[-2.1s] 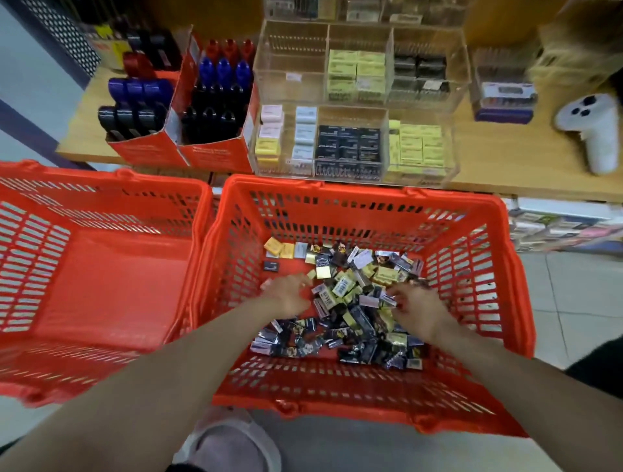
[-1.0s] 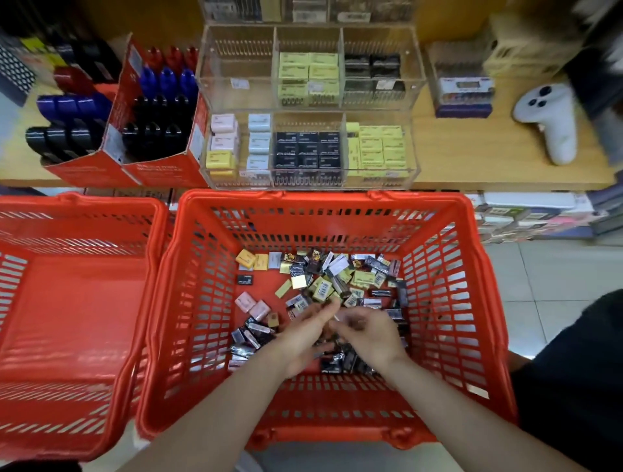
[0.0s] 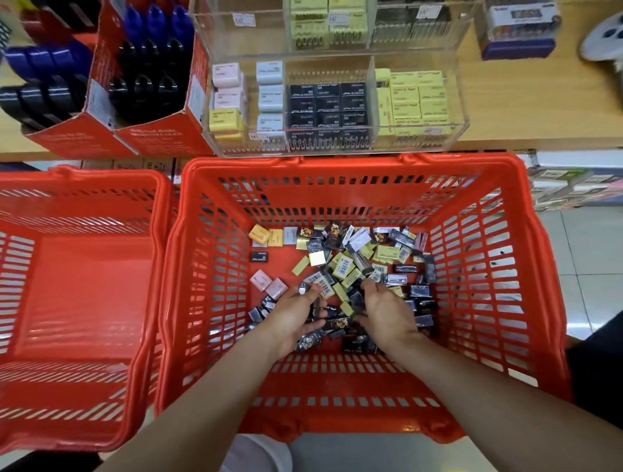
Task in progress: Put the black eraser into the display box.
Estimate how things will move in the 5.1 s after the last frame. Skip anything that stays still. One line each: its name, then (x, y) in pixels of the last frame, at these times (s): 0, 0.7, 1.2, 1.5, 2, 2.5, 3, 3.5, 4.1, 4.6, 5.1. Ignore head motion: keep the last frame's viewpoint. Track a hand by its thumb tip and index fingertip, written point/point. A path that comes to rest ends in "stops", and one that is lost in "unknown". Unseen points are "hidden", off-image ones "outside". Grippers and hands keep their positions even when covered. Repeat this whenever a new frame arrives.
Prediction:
black eraser with white lettering: hidden (362, 240) hidden outside outside outside outside outside outside stops
black patterned eraser: hidden (400, 229) hidden outside outside outside outside outside outside hidden outside
plain black eraser: hidden (303, 259) (296, 134) outside outside (300, 20) outside (352, 12) outside outside outside
black eraser with white label: hidden hidden hidden outside outside (284, 31) outside (334, 17) outside outside outside
left hand: (316, 289)/(321, 291) (331, 218)/(328, 236) unknown
right hand: (359, 312)/(366, 285) (367, 250)/(357, 247) unknown

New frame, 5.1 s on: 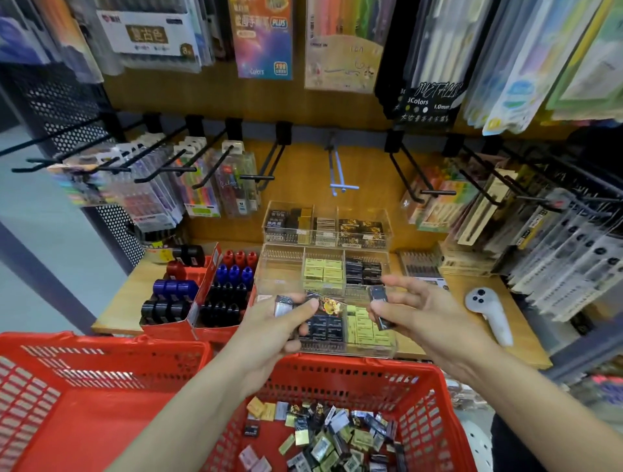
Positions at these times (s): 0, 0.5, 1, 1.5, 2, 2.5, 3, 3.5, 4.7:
black eraser with gold pattern: (325, 306) (346, 317) (344, 315) (338, 312) (341, 315) (353, 283) (365, 216) hidden hidden
black patterned eraser: (380, 305) (352, 299) (348, 297) (340, 293) (341, 298) (355, 267) (368, 214) hidden hidden
plain black eraser: (286, 305) (305, 305) (299, 302) (295, 302) (298, 300) (317, 274) (317, 237) (320, 264) (354, 261)
black eraser with white label: (282, 309) (300, 310) (295, 307) (292, 307) (295, 305) hidden hidden hidden (339, 275)
left hand: (319, 300)/(313, 298) (335, 303)/(333, 291) (332, 293)/(335, 295) (329, 291)/(331, 292) (332, 291)/(335, 291) (344, 263)/(343, 269) (340, 229)/(339, 240) (333, 244)/(331, 254) (347, 260)/(353, 257)
right hand: (372, 308)/(376, 280) (351, 305)/(348, 289) (356, 302)/(346, 283) (352, 308)/(345, 294) (341, 326)/(345, 299) (344, 292)/(351, 270) (366, 223)/(365, 203) (353, 219)/(353, 220) (360, 266)/(357, 265)

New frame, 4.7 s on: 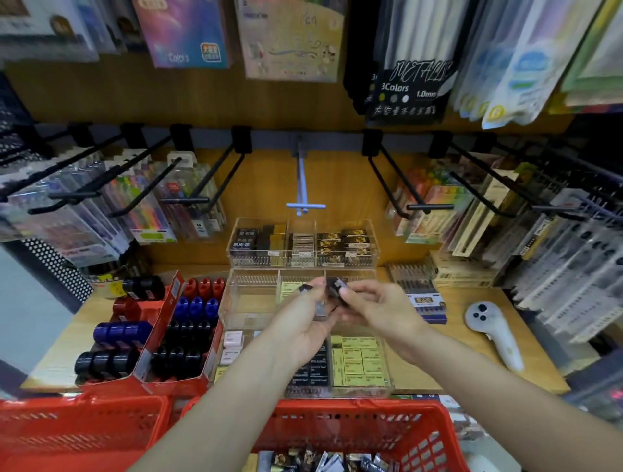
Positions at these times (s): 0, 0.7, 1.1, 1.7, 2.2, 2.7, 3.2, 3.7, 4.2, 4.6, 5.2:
plain black eraser: (335, 288) (362, 286) stops
black eraser with white label: (317, 306) (307, 306) (299, 299) (311, 275) (307, 231) hidden hidden hidden hidden hidden hidden
left hand: (326, 288)/(333, 282) (314, 298)/(318, 285) (302, 286)/(304, 277) (304, 270)/(301, 263) (291, 318)/(290, 313) (289, 315)/(288, 313) (284, 372)/(287, 360) outside outside (310, 463)/outside outside
right hand: (341, 293)/(339, 291) (357, 285)/(361, 269) (351, 285)/(354, 271) (308, 291)/(307, 265) (302, 229)/(306, 223) (282, 248)/(299, 257) (323, 359)/(313, 353) outside outside/(321, 446) outside outside

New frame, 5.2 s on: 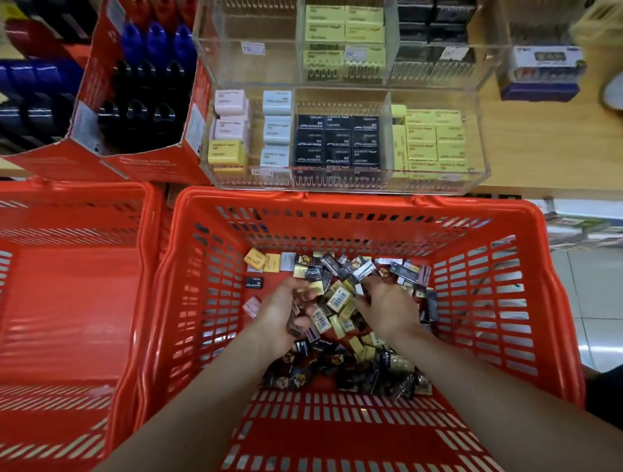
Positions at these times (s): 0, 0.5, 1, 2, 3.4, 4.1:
black eraser with colorful cartoon print: hidden hidden hidden (357, 195) (450, 77) outside
dark eraser with white label: hidden hidden hidden (475, 302) outside outside
black eraser with barcode side: hidden hidden hidden (270, 217) (272, 7) outside
black eraser with gold emblem: hidden hidden hidden (243, 341) (233, 227) hidden
left hand: (306, 287)/(312, 288) (319, 282)/(319, 276) (327, 272)/(331, 248) (332, 197)/(341, 219) outside outside
right hand: (358, 292)/(366, 286) (372, 282)/(358, 260) (368, 283)/(354, 246) (421, 211)/(408, 234) unknown

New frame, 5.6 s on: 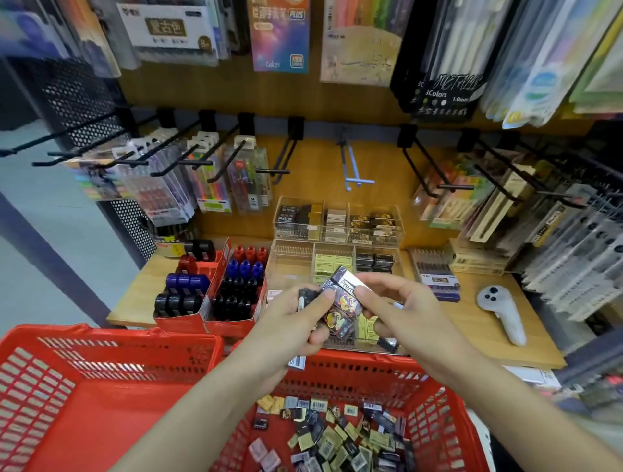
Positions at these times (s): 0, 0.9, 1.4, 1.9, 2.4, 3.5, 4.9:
black eraser with colorful cartoon print: (341, 316) (329, 315) (346, 322) (343, 315) (307, 262) (315, 273) (371, 236)
black eraser with white barcode end: (348, 285) (338, 289) (352, 293) (349, 290) (345, 216) (336, 217) hidden
dark eraser with white label: (388, 343) (397, 323) (378, 278) (372, 279) (354, 207) hidden hidden
black eraser with barcode side: (307, 297) (300, 297) (312, 302) (311, 296) (284, 254) (290, 265) (333, 236)
left hand: (332, 290)/(338, 297) (331, 282)/(330, 293) (346, 286)/(343, 300) (344, 279)/(342, 291) (304, 240)/(302, 246) (311, 251)/(310, 260) (361, 229)/(353, 229)
right hand: (356, 287)/(347, 278) (398, 317)/(373, 286) (375, 282)/(382, 266) (356, 285)/(348, 279) (345, 208)/(351, 207) (329, 217)/(340, 214) (374, 235)/(372, 224)

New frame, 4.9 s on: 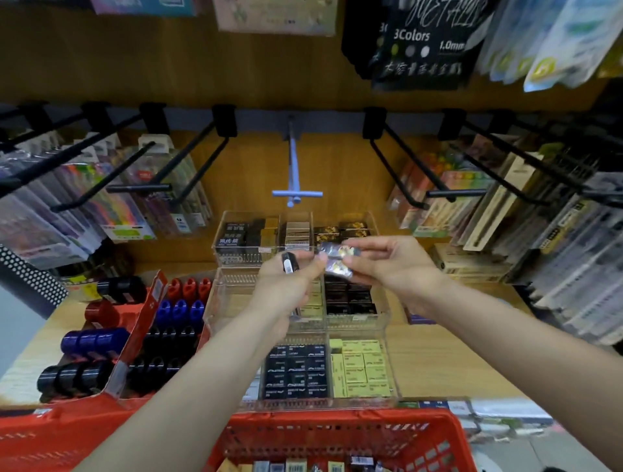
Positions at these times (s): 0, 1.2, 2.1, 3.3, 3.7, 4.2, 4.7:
black eraser with colorful cartoon print: (339, 259) (331, 245) hidden hidden hidden hidden hidden
black eraser with barcode side: (289, 263) (293, 246) (328, 290) (343, 360) (333, 369) (310, 344) (289, 260)
black eraser with gold emblem: hidden hidden (288, 261) (306, 390) (301, 410) (273, 342) (258, 263)
left hand: (325, 252)/(316, 251) (308, 244)/(312, 240) (310, 261)/(316, 258) (306, 398)/(287, 340) (288, 372)/(312, 354) (308, 345)/(315, 317) (283, 264)/(283, 248)
right hand: (342, 259)/(340, 243) (325, 255)/(332, 236) (339, 300)/(344, 296) (357, 374)/(337, 362) (355, 387)/(354, 355) (324, 372)/(332, 361) (287, 276)/(284, 261)

